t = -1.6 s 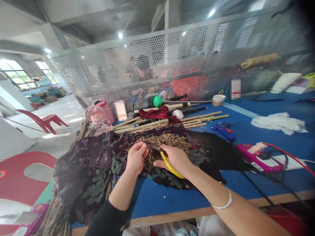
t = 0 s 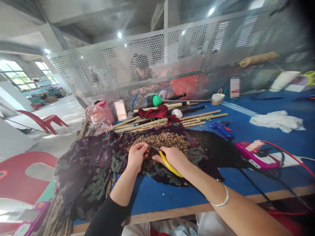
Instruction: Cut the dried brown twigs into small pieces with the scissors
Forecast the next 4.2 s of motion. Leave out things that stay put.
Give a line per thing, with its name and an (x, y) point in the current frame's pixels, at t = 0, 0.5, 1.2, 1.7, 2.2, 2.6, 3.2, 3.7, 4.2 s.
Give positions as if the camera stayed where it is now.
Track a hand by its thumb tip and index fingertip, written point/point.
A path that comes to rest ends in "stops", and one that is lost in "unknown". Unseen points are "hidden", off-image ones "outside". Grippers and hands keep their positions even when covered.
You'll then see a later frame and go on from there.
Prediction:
scissors with yellow and red handles: (162, 155) (161, 155) (161, 156) (164, 155) (174, 141) (184, 134) (182, 134) (179, 136) (177, 137)
small bunch of dried brown twigs: (147, 147) (142, 140) (142, 142) (141, 142) hidden hidden hidden hidden hidden
left hand: (149, 144)/(147, 145) (145, 141)/(142, 139) (147, 144)/(140, 137) (144, 143)/(141, 139) (149, 148)/(148, 145) (147, 143)/(146, 141) (147, 143)/(148, 141) (154, 146)/(157, 144) (153, 146)/(153, 145)
right hand: (154, 156)/(161, 156) (152, 159)/(159, 149) (153, 157)/(160, 154) (155, 154)/(165, 159) (171, 136)/(168, 143) (185, 126)/(175, 132) (182, 128)/(175, 134) (176, 131)/(171, 136) (173, 133)/(171, 139)

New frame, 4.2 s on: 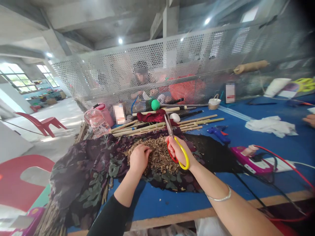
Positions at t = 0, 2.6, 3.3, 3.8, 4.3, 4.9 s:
scissors with yellow and red handles: (174, 142) (185, 136) (175, 139) (172, 158) (164, 155) (168, 157)
small bunch of dried brown twigs: hidden hidden (153, 141) (144, 145) (148, 151) (146, 148)
left hand: (150, 150)/(150, 150) (157, 153)/(159, 152) (154, 144)/(155, 139) (146, 147)/(141, 140) (148, 152)/(149, 150) (146, 149)/(146, 147)
right hand: (170, 138)/(168, 144) (181, 133)/(177, 134) (168, 139)/(168, 142) (160, 153)/(170, 166) (150, 154)/(164, 163) (156, 154)/(168, 165)

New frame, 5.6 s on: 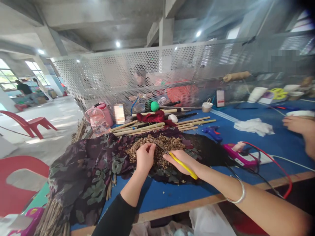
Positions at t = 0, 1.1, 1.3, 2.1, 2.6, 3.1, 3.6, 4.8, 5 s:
scissors with yellow and red handles: (171, 156) (172, 158) (169, 158) (168, 157) (168, 158) (172, 157) (179, 141) (177, 141) (173, 142)
small bunch of dried brown twigs: (154, 144) (157, 147) (158, 148) (157, 147) (157, 149) (157, 150) hidden hidden hidden
left hand: (154, 145)/(155, 147) (157, 147)/(158, 150) (159, 148)/(159, 153) (157, 146)/(159, 150) (157, 149)/(159, 154) (157, 148)/(157, 155) (173, 184)/(170, 180) (150, 138)/(151, 137) (148, 140)/(149, 139)
right hand: (163, 156)/(173, 163) (163, 159)/(168, 159) (162, 160)/(166, 156) (159, 158)/(164, 156) (160, 161)/(165, 152) (163, 157)/(169, 160) (172, 131)/(170, 144) (174, 133)/(168, 141) (170, 138)/(165, 143)

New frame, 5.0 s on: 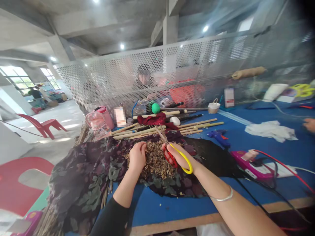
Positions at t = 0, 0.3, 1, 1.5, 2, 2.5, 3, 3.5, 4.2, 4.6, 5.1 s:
scissors with yellow and red handles: (172, 149) (169, 150) (170, 149) (167, 152) (166, 154) (165, 154) (163, 155) (162, 156) stops
left hand: (146, 145)/(148, 144) (143, 151)/(147, 144) (141, 148)/(142, 141) (145, 146)/(144, 144) (148, 148)/(143, 142) (147, 150)/(145, 145) (145, 146)/(144, 146) (148, 147)/(144, 145) (147, 147)/(141, 143) (148, 147)/(142, 142) (148, 147)/(141, 140)
right hand: (167, 145)/(163, 150) (166, 147)/(161, 150) (166, 146)/(162, 150) (157, 154)/(159, 147) (158, 155)/(159, 146) (158, 156)/(158, 148) (157, 157)/(158, 148) (155, 161)/(160, 149) stops

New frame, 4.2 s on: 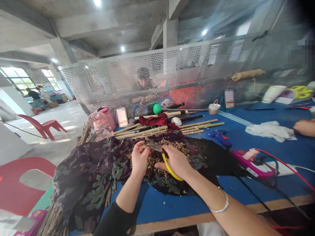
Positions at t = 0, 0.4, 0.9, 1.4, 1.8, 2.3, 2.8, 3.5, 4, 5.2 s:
small bunch of dried brown twigs: (148, 146) (147, 145) (147, 144) (146, 145) (147, 145) (146, 145) (145, 143) (146, 145) (145, 147) (153, 151)
left hand: (150, 146)/(144, 143) (151, 146)/(145, 141) (151, 146)/(144, 140) (152, 147)/(144, 140) (153, 148)/(145, 141) (152, 148)/(144, 141) (150, 146)/(141, 139) (151, 150)/(138, 139) (152, 149)/(138, 139) (155, 149)/(156, 150)

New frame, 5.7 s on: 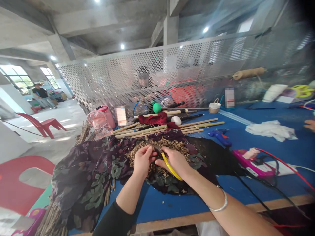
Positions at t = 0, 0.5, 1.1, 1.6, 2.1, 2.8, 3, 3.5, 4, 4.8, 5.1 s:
small bunch of dried brown twigs: (153, 149) (152, 151) (151, 148) (150, 147) (147, 144) (147, 144) (147, 144) (145, 142) stops
left hand: (153, 146)/(153, 147) (154, 147)/(154, 150) (151, 148)/(152, 146) (150, 149)/(151, 147) (146, 144)/(146, 142) (151, 147)/(147, 140) (151, 147)/(146, 143) (146, 144)/(144, 142) (145, 144)/(144, 142) (144, 142)/(144, 145) (144, 142)/(143, 142)

